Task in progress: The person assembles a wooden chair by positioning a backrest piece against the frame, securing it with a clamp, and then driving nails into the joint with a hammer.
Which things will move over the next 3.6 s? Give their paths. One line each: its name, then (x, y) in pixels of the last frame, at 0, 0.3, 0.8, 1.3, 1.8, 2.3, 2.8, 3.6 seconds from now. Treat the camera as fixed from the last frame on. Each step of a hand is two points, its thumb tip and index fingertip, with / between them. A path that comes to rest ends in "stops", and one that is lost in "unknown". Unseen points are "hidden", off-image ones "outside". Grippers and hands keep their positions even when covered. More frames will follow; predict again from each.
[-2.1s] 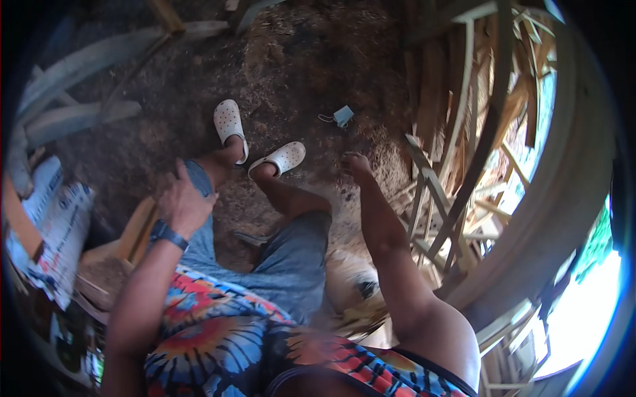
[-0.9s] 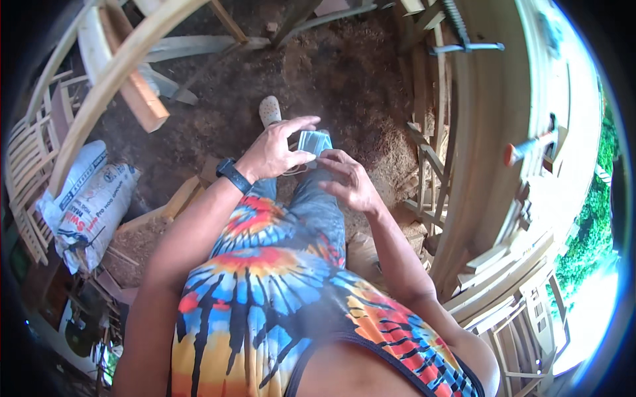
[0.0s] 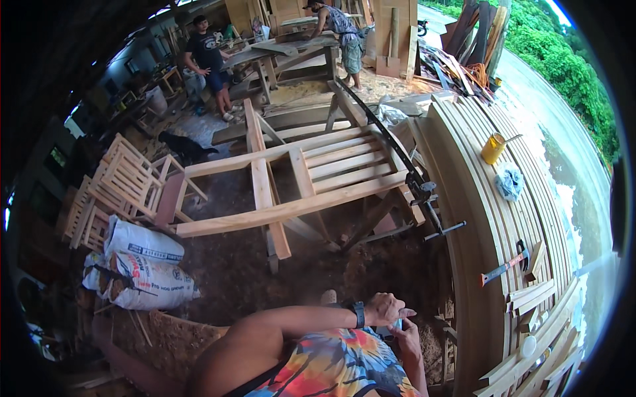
light blue face mask: (397, 324) (408, 334) hidden hidden hidden hidden (399, 346) (396, 347)
left hand: (413, 311)/(396, 312) (420, 288)/(400, 295) (375, 309)/(371, 300) (389, 362)/(387, 356) (384, 340)/(381, 337) (379, 345)/(378, 343) (381, 340)/(379, 338) (378, 341)/(378, 346)
right hand: (392, 323)/(390, 322) (411, 342)/(407, 343) (410, 364)/(409, 363) (401, 372)/(401, 370) (392, 356)/(393, 351) (390, 361)/(390, 355) (394, 357)/(395, 350) (395, 353)/(392, 346)

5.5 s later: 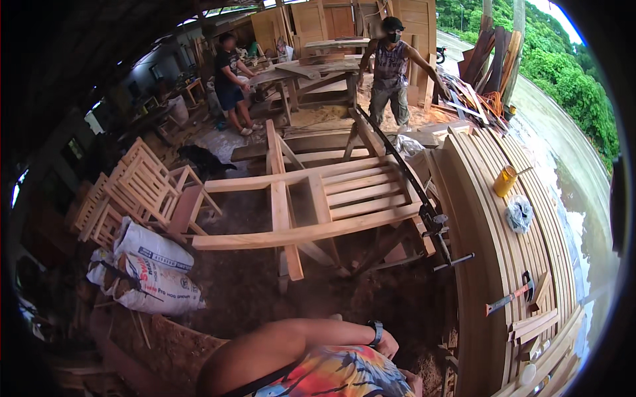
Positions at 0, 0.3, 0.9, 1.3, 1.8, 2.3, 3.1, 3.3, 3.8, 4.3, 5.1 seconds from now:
long metal bar clamp: (409, 179) (409, 179) (409, 179) (409, 179) (409, 179) (409, 179) (413, 157) (420, 153) (423, 168) (419, 168) (424, 153)
left hand: (384, 367)/(383, 368) (384, 367)/(386, 365) (397, 364)/(397, 363) (394, 367)/(393, 365) (399, 360)/(392, 361) (405, 313)/(403, 311) (424, 226)/(438, 204) (432, 220)/(438, 213) (432, 229)/(430, 230) stops
right hand: (399, 377)/(397, 369) (397, 376)/(395, 369) (397, 375)/(401, 375) (402, 380)/(401, 376) (405, 368)/(406, 361) (435, 331)/(439, 329) (459, 271)/(458, 271) (457, 270)/(459, 266) (452, 274)/(447, 276) (429, 290)/(426, 290) (475, 268)/(472, 264)

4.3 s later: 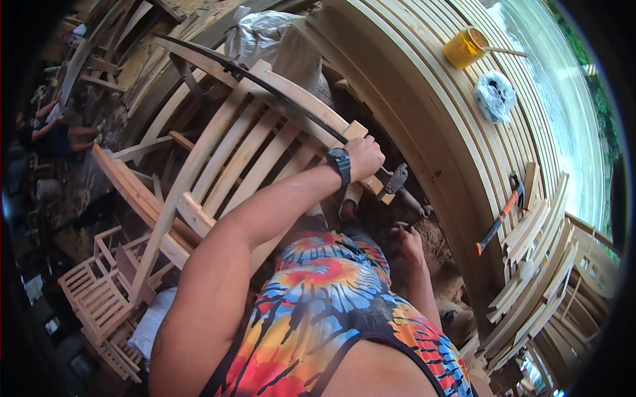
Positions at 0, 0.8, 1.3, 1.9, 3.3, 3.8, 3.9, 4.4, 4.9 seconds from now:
long metal bar clamp: (313, 117) (316, 117) (297, 115) (304, 121) (296, 125) (293, 124) (296, 121) (295, 126) (299, 120)
left hand: (372, 162)/(369, 161) (369, 165)/(369, 165) (363, 168)/(361, 169) (353, 176)/(353, 175) (351, 179)/(358, 175) (349, 178)/(359, 174) (351, 177)/(361, 173) stops
right hand: (401, 227)/(397, 223) (457, 217)/(449, 205) (440, 192)/(434, 196) (393, 218)/(385, 220) (386, 270)/(368, 255) (421, 235)/(418, 213) (411, 236)/(406, 216) (405, 255)/(399, 233) (376, 251)/(372, 243)

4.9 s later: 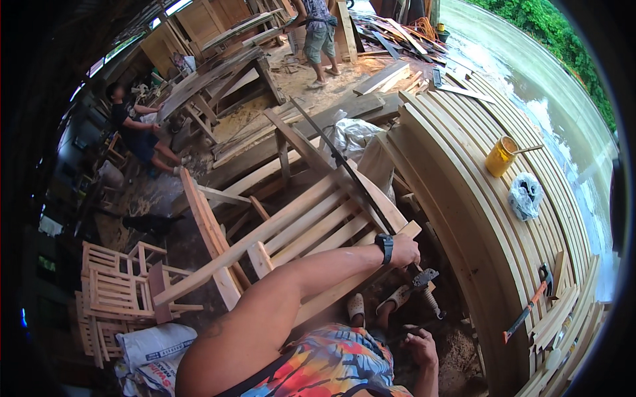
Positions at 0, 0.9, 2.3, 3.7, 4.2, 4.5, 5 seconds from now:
left hand: (403, 268)/(412, 264) (412, 264)/(417, 260) (416, 260)/(419, 260) (424, 258)/(422, 259) stops
right hand: (410, 334)/(407, 329) (439, 320)/(432, 326) (445, 320)/(440, 324) (440, 314)/(434, 321) (438, 319)/(439, 324) (439, 314)/(437, 322) (444, 317)/(439, 325)

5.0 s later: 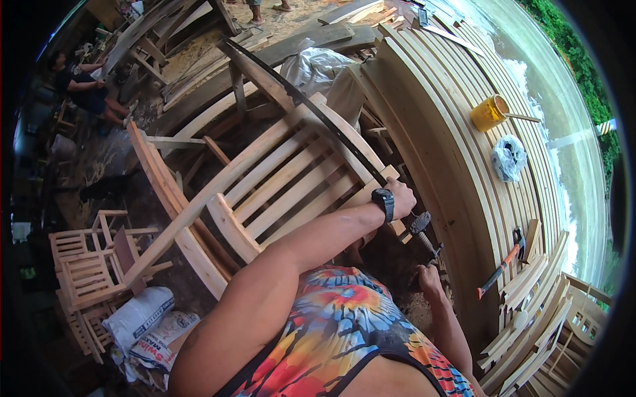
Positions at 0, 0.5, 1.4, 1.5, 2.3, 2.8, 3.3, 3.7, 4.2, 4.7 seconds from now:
left hand: (403, 206)/(401, 205) (403, 205)/(400, 206) (378, 197)/(383, 187) (379, 198)/(386, 189) (378, 195)/(383, 190) (381, 196)/(386, 192) (382, 199)/(388, 194) (388, 195)/(390, 193) stops
right hand: (421, 267)/(415, 275) (422, 266)/(417, 270) (423, 268)/(419, 274) (425, 271)/(421, 277) (425, 258)/(423, 269) (431, 262)/(427, 269) (460, 236)/(452, 237) (437, 247)/(431, 243) (399, 273)/(397, 270) (467, 240)/(464, 241)

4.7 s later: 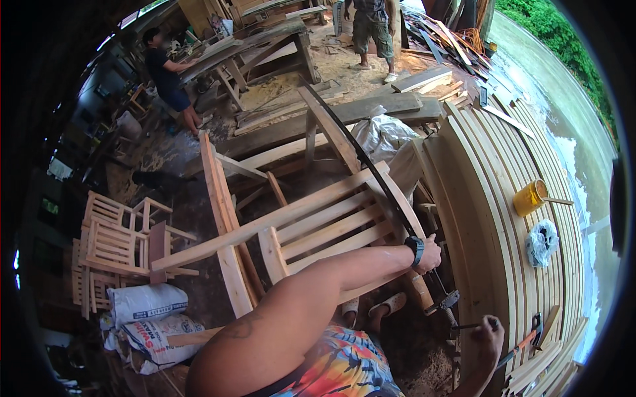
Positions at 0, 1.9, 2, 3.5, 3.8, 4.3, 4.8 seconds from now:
long metal bar clamp: (397, 208) (393, 212) (403, 212) (408, 214) (402, 213) (403, 233) (402, 233)
left hand: (423, 268)/(425, 265) (417, 269)/(421, 266) (424, 269)/(429, 267) (432, 275)/(436, 271) (435, 268)/(436, 266) (437, 322)/(425, 332) (428, 303)/(447, 308)
right hand: (487, 318)/(484, 319) (495, 292)/(489, 299) (494, 295)/(486, 303) (473, 342)/(476, 345) (480, 326)/(479, 330) (480, 311)/(486, 308) (478, 312)/(485, 314)

